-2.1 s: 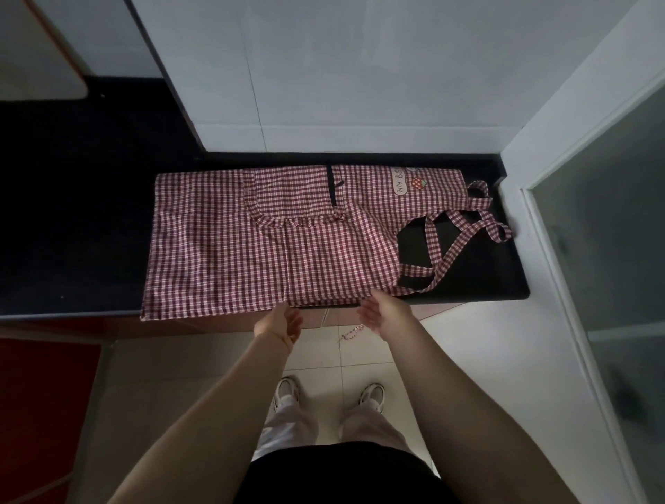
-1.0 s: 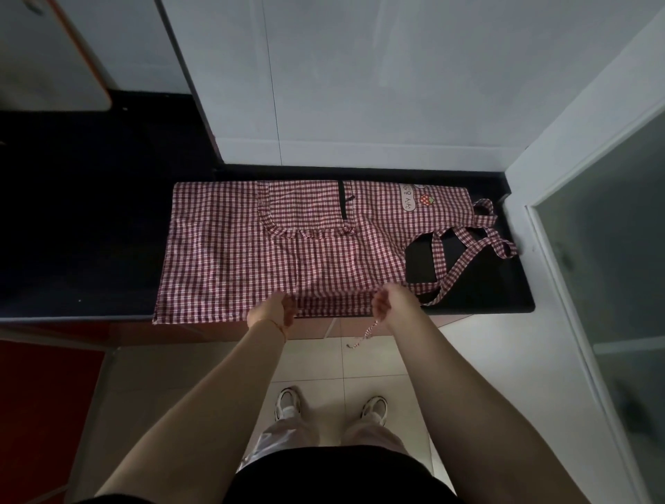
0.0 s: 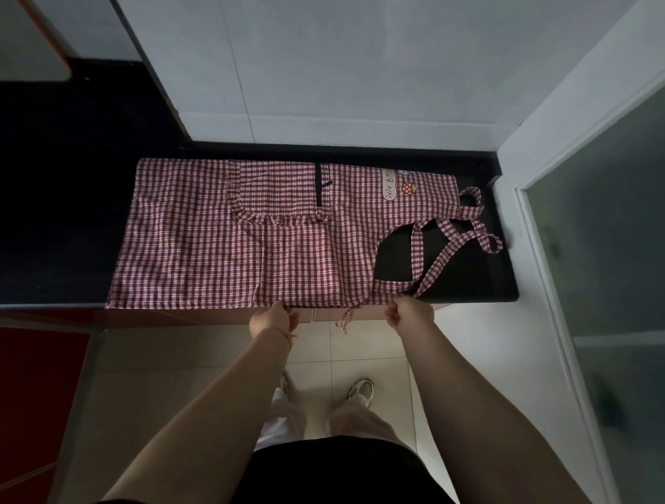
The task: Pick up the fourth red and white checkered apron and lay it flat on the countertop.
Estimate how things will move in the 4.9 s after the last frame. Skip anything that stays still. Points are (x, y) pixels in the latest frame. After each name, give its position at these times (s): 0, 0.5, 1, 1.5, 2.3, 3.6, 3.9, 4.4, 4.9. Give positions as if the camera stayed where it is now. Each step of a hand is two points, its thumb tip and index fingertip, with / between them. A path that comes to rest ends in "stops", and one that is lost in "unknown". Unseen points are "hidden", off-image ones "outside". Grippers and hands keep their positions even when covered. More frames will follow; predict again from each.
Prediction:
red and white checkered apron: (289, 231) (290, 232) (296, 230) (295, 230) (296, 239) (296, 236) (301, 234) (296, 205) (293, 213)
left hand: (280, 307)/(287, 309) (336, 293)/(327, 265) (337, 297)/(339, 273) (326, 290)/(325, 287) (310, 304)/(317, 287) (292, 299)/(295, 291) (268, 281)/(274, 273) (228, 243)/(229, 248) (238, 236)/(221, 252)
right hand: (393, 300)/(393, 304) (386, 280)/(393, 280) (382, 276)/(388, 285) (395, 297)/(391, 286) (379, 294)/(392, 302) (347, 296)/(339, 287) (356, 265)/(363, 269) (361, 197)/(357, 195) (365, 200)/(361, 204)

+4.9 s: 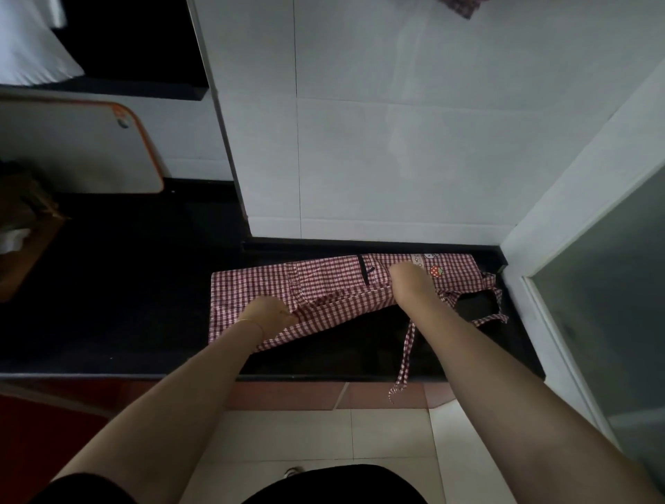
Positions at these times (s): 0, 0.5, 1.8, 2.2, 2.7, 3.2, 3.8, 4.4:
red and white checkered apron: (342, 294) (341, 298) (361, 238) (375, 205) (375, 250) (391, 221) (377, 333) (324, 309)
left hand: (296, 313)/(279, 326) (274, 329)/(270, 332) (341, 192)/(337, 211) (338, 163)/(326, 168) (293, 194)/(281, 195) (296, 215)/(294, 219) (343, 354)/(328, 321) (299, 327)/(274, 297)
right hand: (401, 284)/(397, 287) (397, 294)/(395, 293) (403, 160)/(421, 174) (456, 79)/(472, 101) (476, 151)/(475, 159) (471, 216)/(469, 220) (390, 360)/(393, 318) (332, 328)/(339, 291)

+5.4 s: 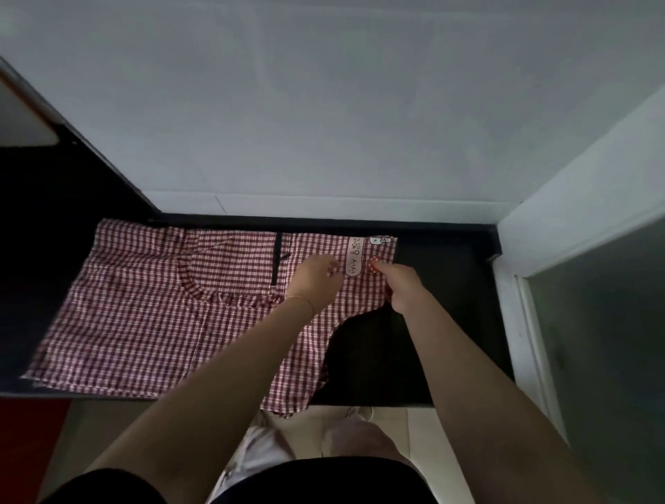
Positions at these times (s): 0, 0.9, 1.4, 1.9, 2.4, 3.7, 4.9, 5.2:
red and white checkered apron: (239, 310) (218, 307) (220, 305) (217, 306) (225, 307) (233, 311) (250, 309) (250, 309)
left hand: (338, 271)/(338, 264) (287, 246)/(288, 244) (308, 249)/(314, 259) (341, 245)/(329, 244) (350, 246)/(351, 251) (334, 301)/(323, 270) (329, 292)/(313, 262) (310, 302)/(306, 272)
right hand: (369, 263)/(370, 267) (305, 238)/(313, 232) (357, 224)/(367, 223) (380, 221)/(378, 222) (356, 242)/(361, 225) (461, 315)/(474, 320) (390, 280)/(400, 257) (395, 293)/(396, 293)

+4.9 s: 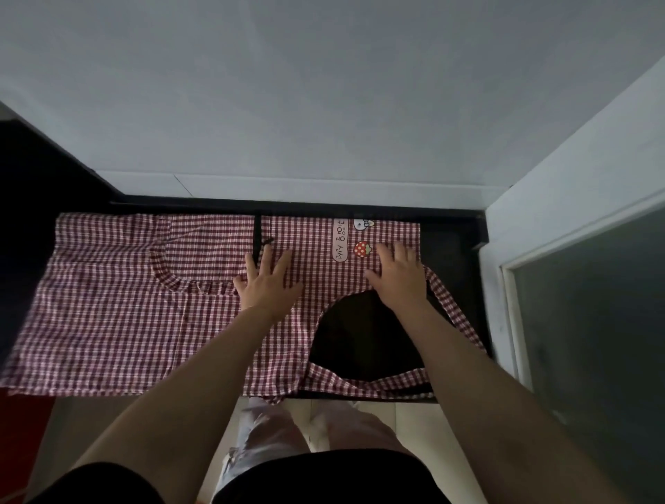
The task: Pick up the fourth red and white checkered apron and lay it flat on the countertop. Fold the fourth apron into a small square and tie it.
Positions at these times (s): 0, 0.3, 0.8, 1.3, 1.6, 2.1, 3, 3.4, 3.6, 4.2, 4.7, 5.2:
red and white checkered apron: (218, 298) (218, 298) (211, 303) (206, 306) (208, 308) (199, 312) (208, 304) (243, 316) (257, 321) (273, 288) (284, 265) (286, 262)
left hand: (301, 281)/(286, 249) (280, 291)/(277, 260) (252, 383)/(253, 343) (234, 380)/(251, 343) (227, 379)/(252, 346) (232, 348)/(252, 335) (186, 393)/(203, 351) (166, 398)/(188, 376) (158, 382)/(170, 369) (145, 273)/(151, 268) (181, 227)/(184, 225) (185, 226)/(187, 226)
right hand: (367, 270)/(380, 244) (369, 283)/(370, 284) (310, 369)/(316, 373) (265, 405)/(272, 409) (268, 392)/(267, 397) (273, 381)/(278, 369) (242, 395)/(241, 362) (276, 409)/(273, 383) (304, 386)/(309, 370) (339, 277)/(343, 275) (342, 236)/(345, 239) (347, 229)/(351, 234)

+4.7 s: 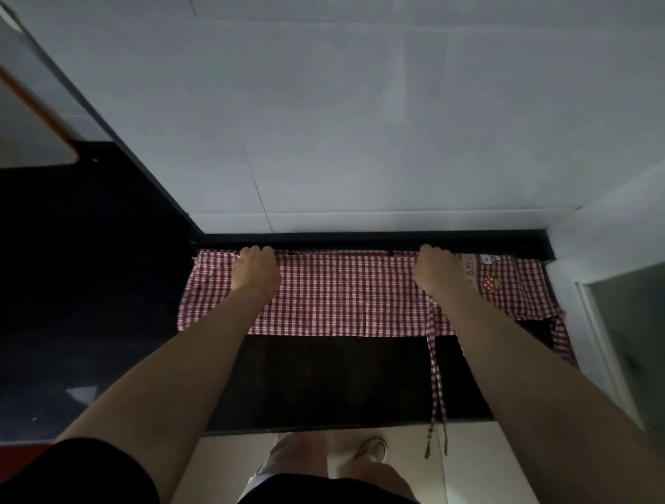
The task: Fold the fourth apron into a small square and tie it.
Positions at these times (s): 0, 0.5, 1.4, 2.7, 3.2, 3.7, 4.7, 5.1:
red and white checkered apron: (366, 293) (363, 289) (364, 319) (332, 341) (321, 331) (328, 333) (323, 334) (319, 335)
left hand: (267, 263)/(267, 260) (264, 261)/(265, 260) (327, 327)/(316, 296) (260, 320)/(254, 288) (328, 329)/(316, 301) (388, 351)/(366, 299) (366, 305)/(364, 287) (399, 324)/(387, 302)
right hand: (422, 262)/(423, 264) (419, 254)/(422, 259) (354, 324)/(361, 296) (276, 339)/(287, 307) (392, 334)/(396, 320) (458, 304)/(460, 301) (430, 303)/(431, 309) (430, 306)/(435, 295)

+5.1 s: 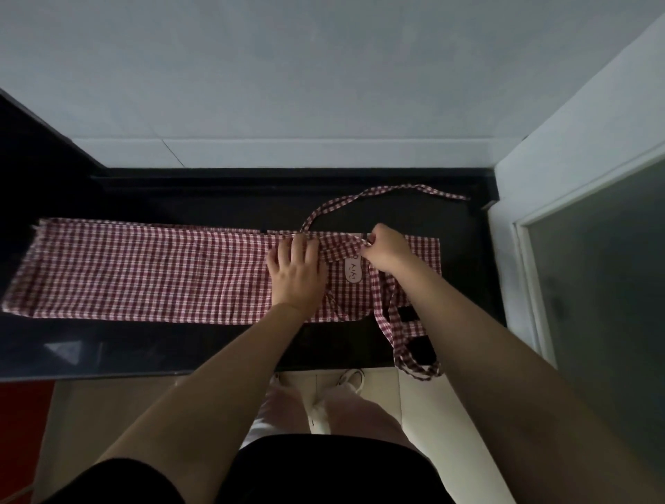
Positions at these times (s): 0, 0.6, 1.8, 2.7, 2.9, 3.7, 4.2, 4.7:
red and white checkered apron: (241, 276) (216, 271) (224, 273) (221, 276) (221, 278) (209, 279) (178, 273) (177, 274)
left hand: (322, 264)/(314, 243) (309, 274)/(296, 232) (375, 293)/(361, 246) (390, 300)/(392, 252) (389, 292)/(391, 253) (371, 222)/(388, 248) (260, 249)/(254, 253) (335, 272)/(339, 241)
right hand: (360, 247)/(370, 237) (463, 254)/(471, 226) (487, 270)/(489, 259) (409, 280)/(421, 286) (405, 280)/(413, 289) (368, 261)/(382, 241) (312, 280)/(312, 263) (365, 283)/(365, 286)

